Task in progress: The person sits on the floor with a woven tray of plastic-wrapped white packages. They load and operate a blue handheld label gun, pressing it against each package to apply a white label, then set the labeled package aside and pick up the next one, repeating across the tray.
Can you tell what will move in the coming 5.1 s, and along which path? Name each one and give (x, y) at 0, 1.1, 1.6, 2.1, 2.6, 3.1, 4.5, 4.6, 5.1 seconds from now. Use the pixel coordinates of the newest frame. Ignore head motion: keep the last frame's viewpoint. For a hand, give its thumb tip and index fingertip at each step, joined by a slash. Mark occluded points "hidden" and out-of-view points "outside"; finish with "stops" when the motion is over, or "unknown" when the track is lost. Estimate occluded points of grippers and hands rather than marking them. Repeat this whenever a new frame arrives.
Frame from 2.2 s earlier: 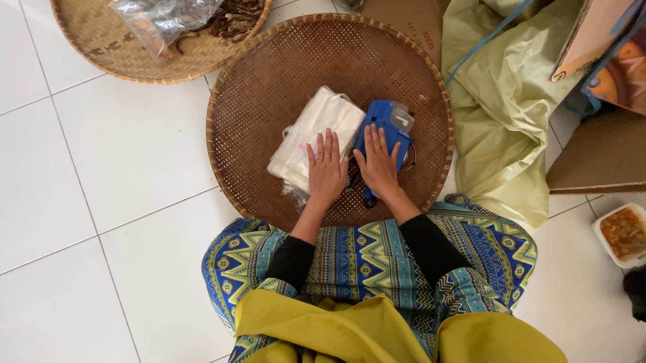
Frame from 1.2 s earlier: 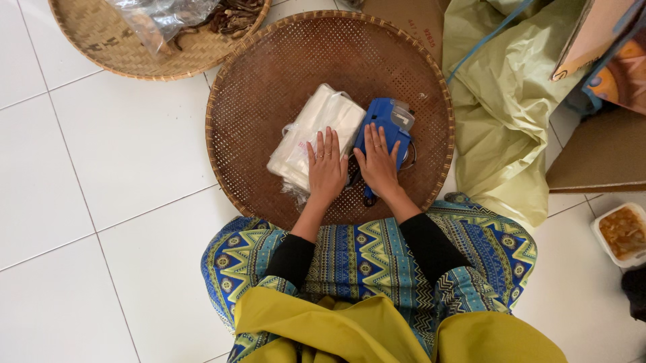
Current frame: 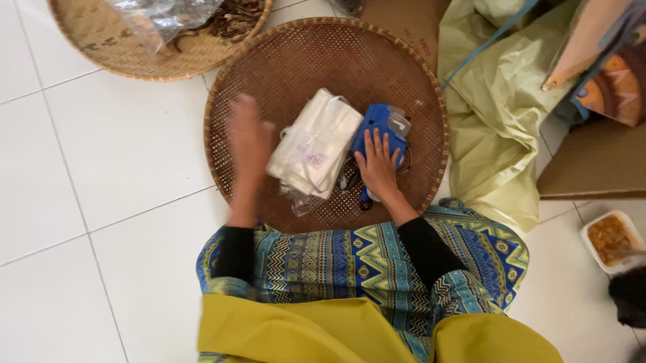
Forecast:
left hand: (267, 129)/(246, 103) (93, 295)/(72, 323) unknown
right hand: (356, 153)/(367, 131) (369, 153)/(380, 130) (364, 152)/(375, 129) (360, 152)/(372, 130) (358, 147)/(371, 126) (377, 142)/(391, 123) (437, 126)/(456, 107) (429, 126)/(446, 108) (330, 316)/(313, 310)

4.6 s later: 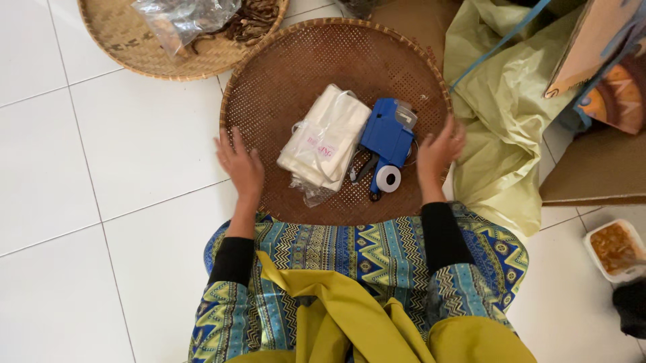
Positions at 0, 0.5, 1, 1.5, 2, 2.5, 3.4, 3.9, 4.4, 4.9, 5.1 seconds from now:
white label roll: (389, 178) (389, 178) (389, 178) (389, 178) hidden hidden hidden hidden (389, 187) (375, 185) (360, 195)
left hand: (254, 148)/(235, 126) (267, 174)/(271, 168) (267, 162)/(269, 156) (291, 166)/(280, 155) (307, 173)/(301, 164) (335, 163)/(332, 155) (325, 154)/(324, 146) (330, 156)/(319, 140) (341, 164)/(338, 152) (367, 179)/(366, 166) (364, 193)/(361, 187)
right hand: (435, 132)/(452, 114) (332, 315)/(315, 308) outside (362, 167)/(385, 141) (367, 172)/(383, 132) (364, 172)/(383, 131) (370, 180)/(384, 141) (372, 184)/(386, 149) (376, 191)/(392, 161) (377, 190)/(378, 169) (365, 177)/(373, 166)

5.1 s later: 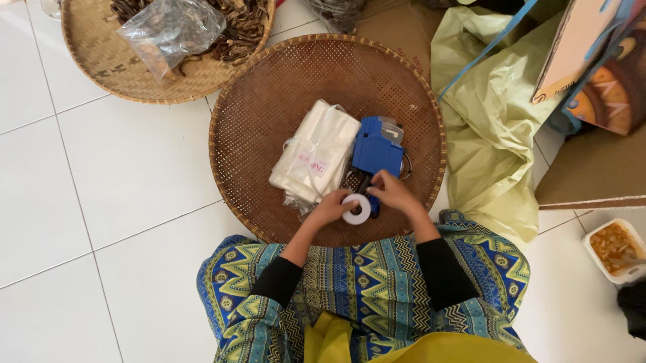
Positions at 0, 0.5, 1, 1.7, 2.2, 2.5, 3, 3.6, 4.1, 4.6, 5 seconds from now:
blue label gun: (378, 151) (383, 143) (383, 146) (387, 135) (393, 168) (392, 168) (393, 174) (392, 176) stops
left hand: (360, 204)/(357, 197) (354, 205)/(350, 201) (344, 184)/(343, 179) (325, 166)/(321, 147) (343, 155)/(331, 148) (341, 156)/(341, 153) (352, 170)/(350, 164) (337, 166)/(339, 165) stops
right hand: (360, 188)/(367, 177) (376, 178)/(404, 159) (375, 172)/(391, 165) (420, 171)/(428, 146) (449, 194)/(440, 165) (442, 200)/(436, 171) (423, 197)/(434, 173) stops

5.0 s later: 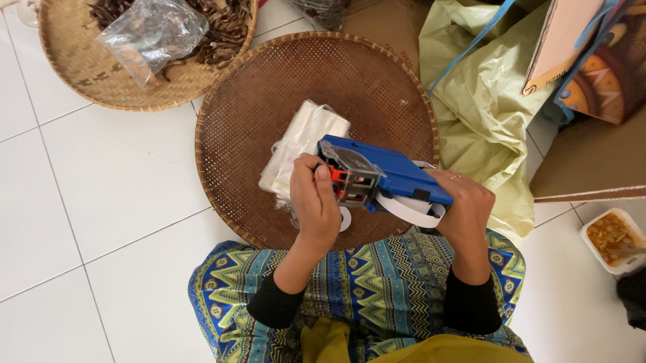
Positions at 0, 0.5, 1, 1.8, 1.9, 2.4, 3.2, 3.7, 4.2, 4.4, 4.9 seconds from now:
left hand: (321, 167)/(324, 170) (320, 164)/(323, 176) (319, 161)/(318, 181) (318, 162)/(316, 183) (319, 161)/(317, 183) (320, 166)/(321, 177) (320, 168)/(322, 176) (322, 168)/(325, 179) stops

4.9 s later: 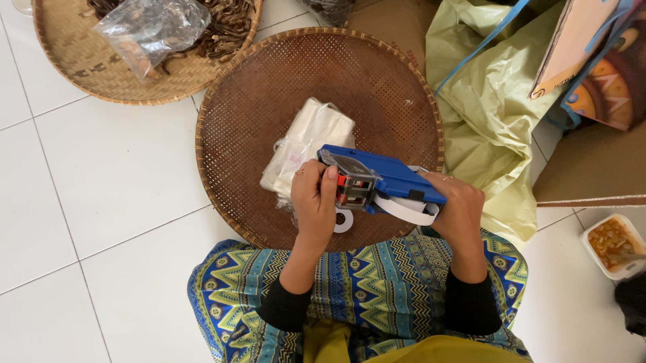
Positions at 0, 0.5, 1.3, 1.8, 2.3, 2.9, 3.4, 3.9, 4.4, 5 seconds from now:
blue label gun: (376, 180) (373, 181) (373, 182) (374, 183) (372, 182) (366, 185) (365, 186) stops
left hand: (332, 168)/(329, 181) (319, 171)/(325, 182) (319, 169)/(324, 182) (325, 169)/(328, 183) (325, 170)/(326, 184) (317, 179)/(318, 182) (316, 181)/(316, 186) (309, 183)/(313, 185) stops
right hand: (412, 199)/(417, 174) (410, 198)/(415, 176) (413, 198)/(415, 175) (410, 198)/(416, 176) (413, 198)/(413, 175) (409, 200)/(407, 178) (407, 202)/(406, 178) (404, 203)/(403, 180) stops

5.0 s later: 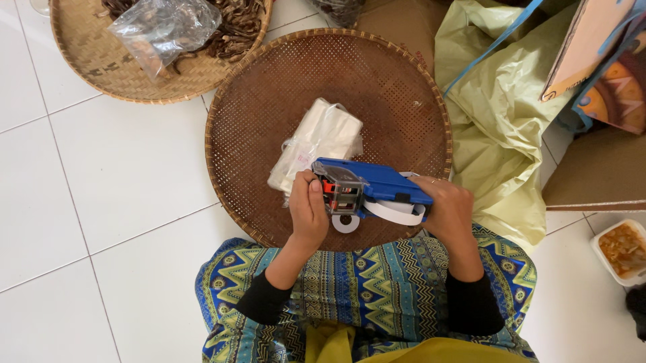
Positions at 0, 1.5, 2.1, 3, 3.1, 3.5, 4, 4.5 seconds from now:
blue label gun: (367, 188) (367, 177) (359, 167) (407, 136) (404, 136) (378, 152) (376, 151) (385, 146)
stack of white plastic-wrapped packages: (315, 145) (315, 145) (315, 145) (319, 149) (319, 148) (312, 138) (290, 117) (291, 120)
white plastic-wrapped package: hidden hidden hidden (325, 185) (325, 185) (325, 185) (325, 185) (335, 171)
left hand: (315, 181)/(318, 186) (322, 186)/(320, 181) (318, 183)/(299, 155) (303, 181)/(274, 153) (303, 177)/(271, 156) (289, 159)/(290, 161) (305, 160)/(277, 156) (326, 186)/(321, 186)
right hand: (412, 202)/(407, 179) (406, 196)/(409, 174) (380, 195)/(389, 177) (405, 168)/(425, 162) (406, 172)/(430, 164) (360, 211)/(369, 201) (343, 195)/(362, 193) (367, 185)/(386, 202)

